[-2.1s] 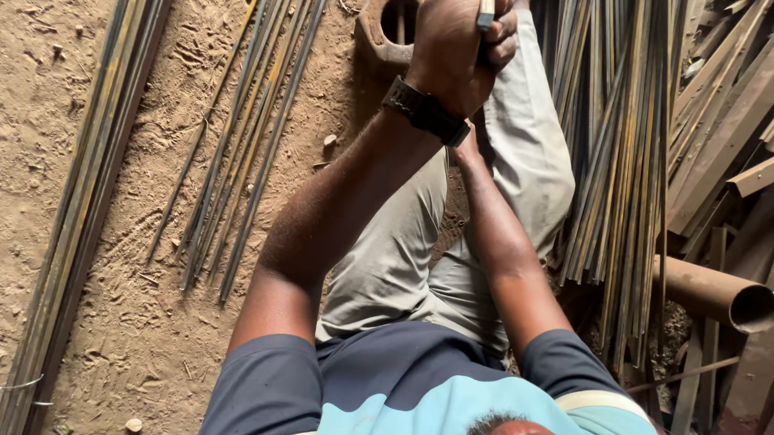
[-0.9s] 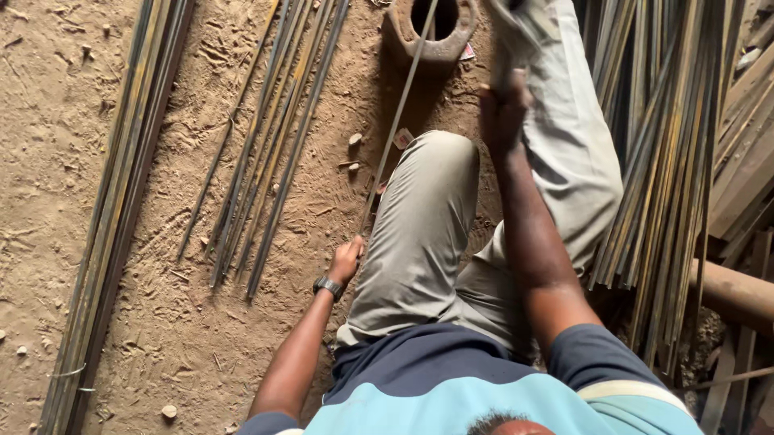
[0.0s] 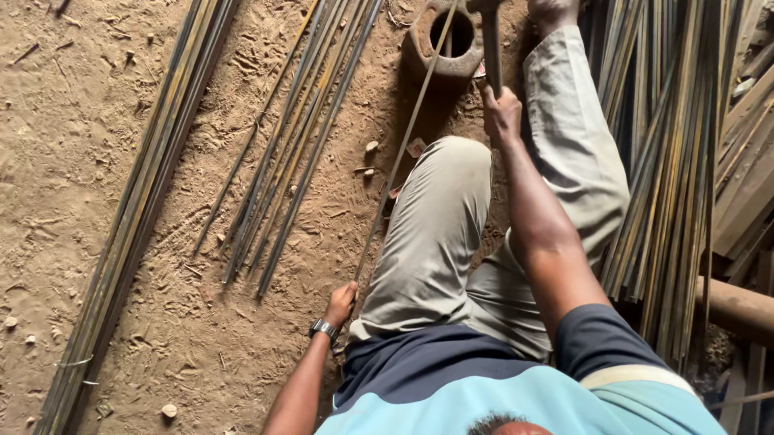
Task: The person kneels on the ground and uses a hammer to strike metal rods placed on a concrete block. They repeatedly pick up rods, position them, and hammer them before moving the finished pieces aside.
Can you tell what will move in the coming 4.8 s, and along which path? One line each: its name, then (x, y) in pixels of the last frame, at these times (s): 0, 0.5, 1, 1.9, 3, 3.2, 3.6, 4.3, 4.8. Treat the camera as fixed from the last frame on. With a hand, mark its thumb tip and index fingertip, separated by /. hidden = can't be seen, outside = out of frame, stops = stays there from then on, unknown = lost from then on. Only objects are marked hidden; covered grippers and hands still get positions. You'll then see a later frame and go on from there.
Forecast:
metal hammer: (491, 42) (479, 77) (472, 77) (483, 86) (477, 76) (472, 78) (471, 77) (468, 77) (488, 49)
square steel rod: (405, 140) (442, 138) (521, 120) (395, 135) (399, 166) (439, 176) (520, 183) (390, 127) (399, 142)
left hand: (354, 279)/(355, 296) (413, 227)/(430, 221) (496, 129)/(531, 109) (366, 219)/(368, 227) (364, 259)/(372, 274) (420, 246)/(439, 260) (487, 115)/(532, 178) (364, 190)/(367, 214) (350, 270)/(352, 289)
right hand: (485, 84)/(488, 102) (472, 121)/(489, 124) (471, 123)/(483, 124) (470, 113)/(483, 123) (469, 121)/(485, 125) (485, 109)/(478, 126) (469, 120)/(469, 125) (465, 120)/(474, 125) (482, 91)/(491, 93)

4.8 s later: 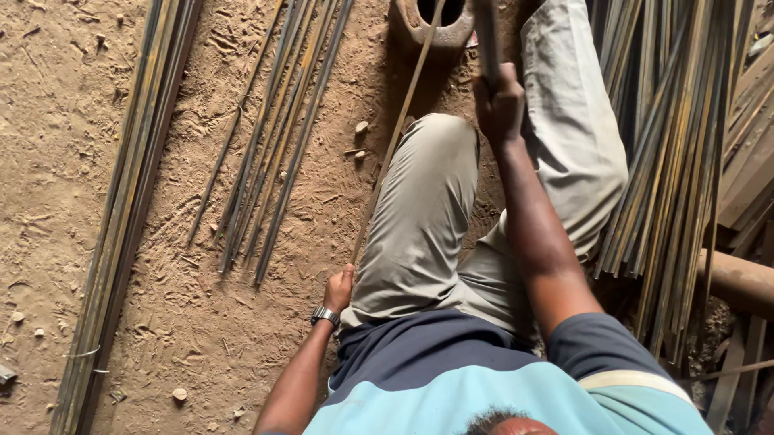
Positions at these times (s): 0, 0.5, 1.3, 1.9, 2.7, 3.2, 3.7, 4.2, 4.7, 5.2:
metal hammer: (487, 36) (508, 26) (472, 57) (478, 100) (471, 62) (484, 44) (498, 16) (484, 27) (475, 65) (478, 75)
square steel rod: (397, 133) (386, 141) (390, 143) (524, 120) (430, 130) (388, 146) (407, 124) (402, 136) (371, 140) (256, 165)
left hand: (349, 263)/(352, 282) (336, 289)/(340, 304) (388, 151)/(389, 158) outside (438, 73)/(452, 81) (369, 202)/(373, 222) (361, 262)/(363, 272) (344, 293)/(348, 309) (342, 255)/(339, 262) (259, 160)/(274, 171)
right hand: (482, 80)/(491, 82) (486, 68)/(496, 77) (474, 102)/(492, 109) (481, 104)/(482, 108) (463, 108)/(468, 118) (482, 96)/(489, 109) (491, 66)/(495, 78) (481, 78)/(488, 92) (473, 110)/(488, 119) (475, 107)/(485, 115)

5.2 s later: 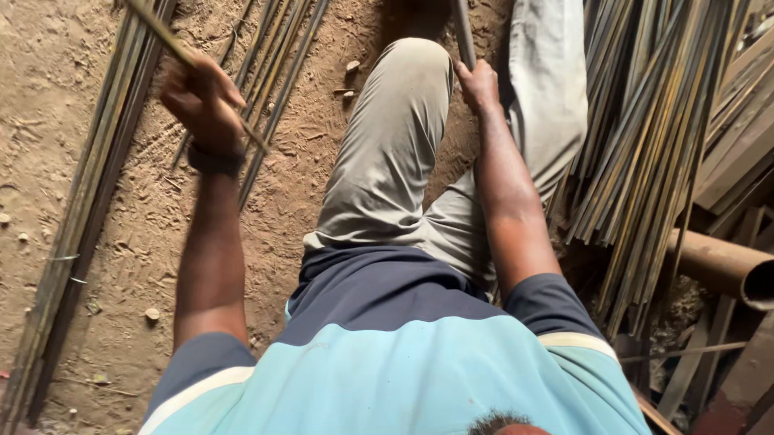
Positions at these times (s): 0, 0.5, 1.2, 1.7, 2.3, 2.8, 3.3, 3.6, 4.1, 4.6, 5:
metal hammer: (463, 27) (469, 58) (471, 31) outside outside outside outside (475, 30) (457, 67) (497, 103) (497, 103)
square steel rod: (196, 73) (179, 141) (373, 80) (400, 58) (402, 65) (405, 64) (403, 66) (388, 55) outside hidden hidden
left hand: (196, 64)/(219, 86) (136, 95)/(182, 70) (333, 146)/(345, 156) (324, 172)/(326, 179) (333, 200)/(330, 222) (336, 202)/(334, 220) (337, 200)/(331, 212) (330, 183)/(327, 203) (303, 50)/(274, 36) (383, 42)/(363, 8) (346, 46)/(327, 24)
right hand: (458, 62)/(469, 73) (456, 60)/(470, 70) (463, 83)/(474, 88) (475, 43)/(476, 73) outside outside/(490, 10) outside/(491, 14) (453, 82)/(461, 96) (439, 106)/(450, 105) (587, 159)/(605, 156) (631, 244)/(651, 247)

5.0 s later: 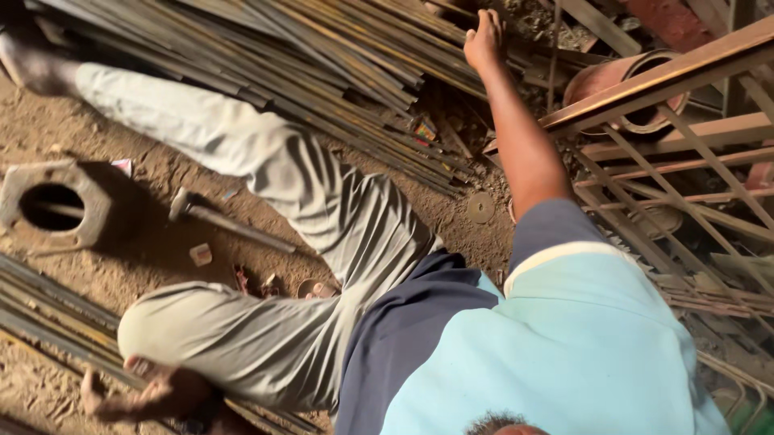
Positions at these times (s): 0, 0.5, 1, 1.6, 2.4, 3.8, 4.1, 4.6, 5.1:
metal hammer: (224, 222) (224, 222) (224, 222) (224, 222) hidden (206, 162) (179, 147) (89, 148) (67, 140)
square steel rod: hidden (408, 21) (428, 47) (207, 53) hidden hidden (120, 196) (131, 175) (148, 187)
left hand: (123, 357)/(97, 370) (100, 363)/(72, 373) (105, 350)/(79, 356) (231, 197)/(215, 179) outside outside/(4, 149) (150, 210)/(178, 211) (174, 199)/(199, 200) (217, 230)/(236, 227)
right hand: (467, 27)/(478, 6) (474, 51)/(485, 32) (474, 99)/(475, 93) (236, 81)/(260, 91) (184, 140)/(204, 147) (219, 194)/(223, 206) (225, 180)/(236, 175) (140, 168)/(147, 157) (115, 165)/(117, 149)

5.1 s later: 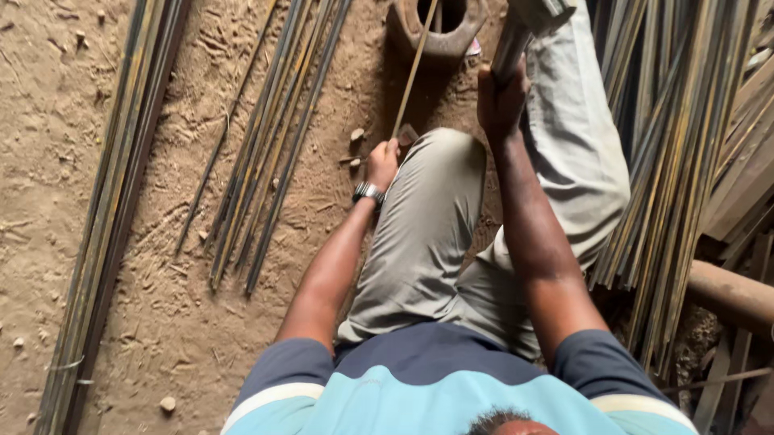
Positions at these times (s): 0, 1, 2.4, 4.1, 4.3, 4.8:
metal hammer: (515, 36) hidden (509, 47) (468, 88) (464, 66) (517, 50)
square steel rod: (414, 70) (520, 54) (424, 67) hidden (400, 81) (394, 120)
left hand: (393, 142)/(395, 154) (525, 13)/(543, 45) (403, 135)/(408, 155) unknown
right hand: (484, 68)/(494, 64) (460, 105)/(464, 105) (489, 90)/(494, 97) (454, 116)/(461, 123) (456, 114)/(464, 123) (489, 95)/(492, 101)

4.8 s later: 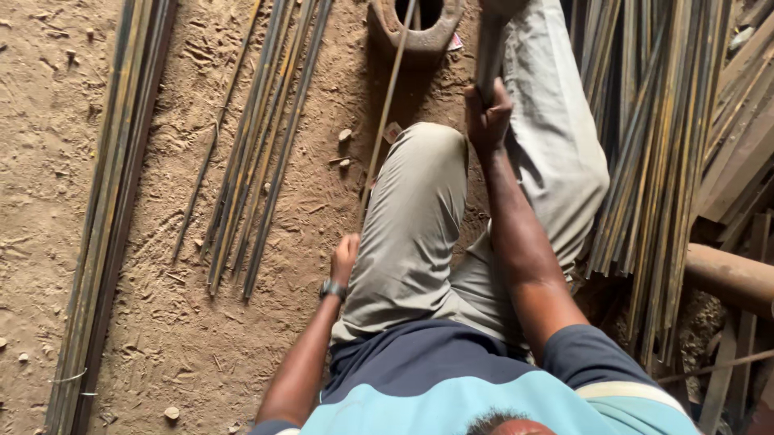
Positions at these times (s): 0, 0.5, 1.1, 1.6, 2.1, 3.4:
metal hammer: (490, 42) (476, 54) (455, 28) (462, 61) (490, 44) (464, 102)
square steel rod: (383, 121) (381, 168) (483, 199) (371, 164) (384, 139) (303, 102)
left hand: (355, 234)/(357, 242) (353, 245)/(362, 254) (442, 77)/(491, 107) (382, 128)/(382, 152) (340, 272)/(345, 292) (296, 170)/(282, 170)
right hand: (469, 88)/(473, 94) (463, 103)/(474, 114) (447, 110)/(455, 112) (464, 112)/(466, 117) (481, 89)/(485, 104) (443, 149)/(464, 136)

